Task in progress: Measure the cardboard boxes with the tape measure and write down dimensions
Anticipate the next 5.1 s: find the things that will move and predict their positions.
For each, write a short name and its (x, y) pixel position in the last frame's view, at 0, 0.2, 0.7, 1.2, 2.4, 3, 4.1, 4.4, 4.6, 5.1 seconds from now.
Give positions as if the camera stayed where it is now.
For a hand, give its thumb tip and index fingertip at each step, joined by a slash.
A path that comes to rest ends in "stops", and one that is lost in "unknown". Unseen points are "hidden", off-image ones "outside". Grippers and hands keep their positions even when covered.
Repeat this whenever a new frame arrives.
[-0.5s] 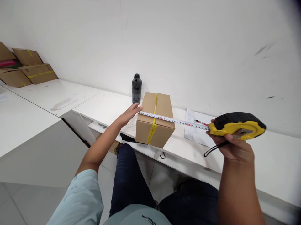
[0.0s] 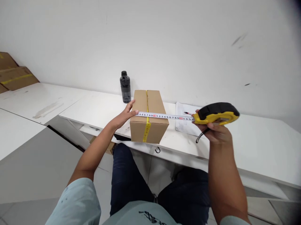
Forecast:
yellow and black tape measure: (217, 114) (202, 111) (184, 109) (184, 109) (158, 100) stops
red and black pen: (189, 114) (189, 114) (189, 114) (189, 114) (189, 114) (196, 114) (201, 112) stops
left hand: (139, 110)/(135, 98) (140, 109)/(135, 98) (139, 109)/(134, 98) (139, 108)/(134, 98) (117, 138)/(116, 131) (124, 146)/(120, 143) (132, 145)/(126, 143) stops
right hand: (204, 123)/(205, 111) (192, 120)/(190, 109) (177, 118)/(174, 110) (177, 118)/(172, 111) (187, 106)/(188, 101) (200, 118)/(199, 117) (188, 115)/(192, 122) stops

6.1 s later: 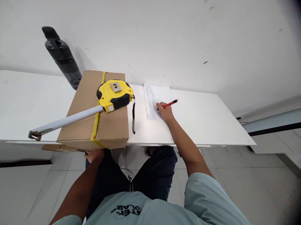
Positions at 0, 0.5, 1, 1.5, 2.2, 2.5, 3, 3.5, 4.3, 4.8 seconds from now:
yellow and black tape measure: (115, 95) (115, 95) (115, 95) (115, 95) (115, 95) (115, 95) (115, 95) (115, 95) (111, 101) (114, 106)
red and black pen: (168, 104) (168, 104) (169, 104) (169, 104) (168, 104) (169, 104) (162, 112) (157, 105) (155, 110) (155, 110)
left hand: (99, 145)/(91, 145) (99, 145)/(91, 144) (99, 145)/(91, 145) (99, 145)/(91, 145) (99, 146)/(92, 145) (99, 146)/(92, 145) (96, 151)/(90, 149) stops
right hand: (156, 103)/(161, 109) (156, 103)/(162, 109) (158, 103)/(163, 109) (157, 103)/(162, 109) (158, 103)/(163, 109) (158, 102)/(163, 109) (158, 107)/(159, 105) (164, 105)/(163, 101) (110, 100)/(111, 89) (118, 129)/(117, 88)

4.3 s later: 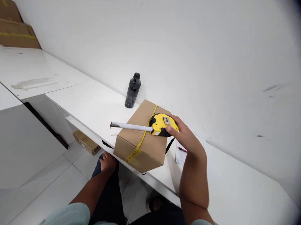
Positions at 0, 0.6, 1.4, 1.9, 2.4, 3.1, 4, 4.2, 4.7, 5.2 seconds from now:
cardboard box with yellow tape: (142, 136) (142, 136) (142, 136) (142, 136) (142, 136) (156, 138) (136, 131) (138, 131) (146, 134) (149, 136)
yellow and black tape measure: (164, 125) (174, 131) (203, 138) (217, 139) (277, 135) outside (180, 129) (177, 132) (183, 135) (181, 142)
right hand: (165, 124)/(164, 116) (168, 149)/(179, 120) (187, 134)/(207, 122) (200, 133)/(225, 121) (238, 129)/outside outside (168, 128)/(203, 107) (167, 131)/(194, 106) (171, 134)/(194, 108) (173, 138)/(177, 130)

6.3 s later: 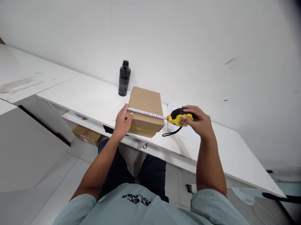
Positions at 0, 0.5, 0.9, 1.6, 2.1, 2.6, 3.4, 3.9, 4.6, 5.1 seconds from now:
cardboard box with yellow tape: (145, 112) (145, 112) (145, 112) (157, 122) (157, 121) (163, 117) (163, 116) (155, 120) (157, 121) (163, 121)
yellow and black tape measure: (181, 117) (177, 118) (178, 119) (174, 115) (174, 118) (201, 141) (197, 139) (216, 148) (238, 145) (230, 132)
left hand: (131, 114)/(128, 103) (131, 114)/(128, 104) (131, 113)/(127, 103) (156, 99)/(152, 95) (149, 93)/(145, 96) (153, 96)/(149, 97) (156, 91)/(150, 89) (131, 101)/(131, 99) (146, 132)/(135, 111) (155, 133)/(152, 125)
right hand: (181, 116)/(181, 111) (177, 117)/(176, 111) (175, 120)/(179, 112) (173, 108)/(171, 107) (173, 113)/(176, 108) (202, 140)/(207, 132) (198, 138)/(205, 132) (231, 145)/(227, 139) (241, 147)/(242, 138) (241, 127)/(233, 123)

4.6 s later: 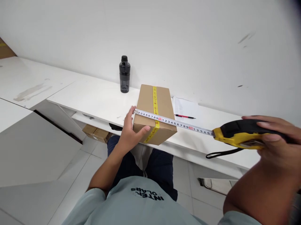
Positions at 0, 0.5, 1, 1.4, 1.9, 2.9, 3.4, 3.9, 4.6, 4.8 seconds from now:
cardboard box with yellow tape: (155, 114) (162, 114) (162, 114) (161, 113) (161, 113) (165, 109) (171, 107) (172, 107) (169, 108) (164, 105)
yellow and black tape measure: (249, 134) (243, 121) (235, 113) (207, 113) (208, 115) (218, 104) (183, 103) (181, 100) (186, 100) (186, 100)
left hand: (147, 126)/(135, 106) (156, 126)/(153, 119) (157, 126)/(153, 121) (154, 124)/(151, 118) (153, 123)/(152, 116) (152, 128)/(145, 112) (160, 126)/(162, 110) (163, 123)/(165, 111) (164, 123)/(159, 109) (154, 114)/(150, 102)
right hand: (252, 137)/(255, 126) (256, 114)/(246, 110) (257, 95)/(243, 102) (230, 100)/(214, 104) (226, 109)/(209, 105) (196, 105)/(219, 94) (164, 108)/(167, 102) (167, 106)/(166, 104) (208, 103)/(205, 94) (196, 113)/(195, 109)

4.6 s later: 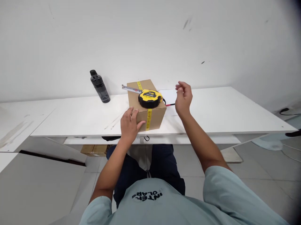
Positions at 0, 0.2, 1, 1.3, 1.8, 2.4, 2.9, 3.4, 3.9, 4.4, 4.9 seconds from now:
cardboard box with yellow tape: (146, 106) (142, 105) (138, 101) stops
yellow and black tape measure: (150, 98) (150, 98) (138, 95) (138, 93) (139, 91) stops
red and black pen: (170, 105) (169, 105) (174, 101) stops
left hand: (147, 121)/(138, 110) (136, 117)/(129, 107) (142, 98)/(137, 91) (143, 99)/(137, 93) (142, 97)/(138, 93) (142, 99)/(138, 92) (143, 99)/(139, 93) (143, 96)/(139, 92) (146, 96)/(139, 91) (144, 97)/(140, 91) (144, 96)/(139, 91)
right hand: (177, 91)/(172, 83) (177, 101)/(176, 98) (176, 100)/(177, 97) (168, 96)/(166, 102) (163, 101)/(165, 108) (164, 102)/(166, 108) stops

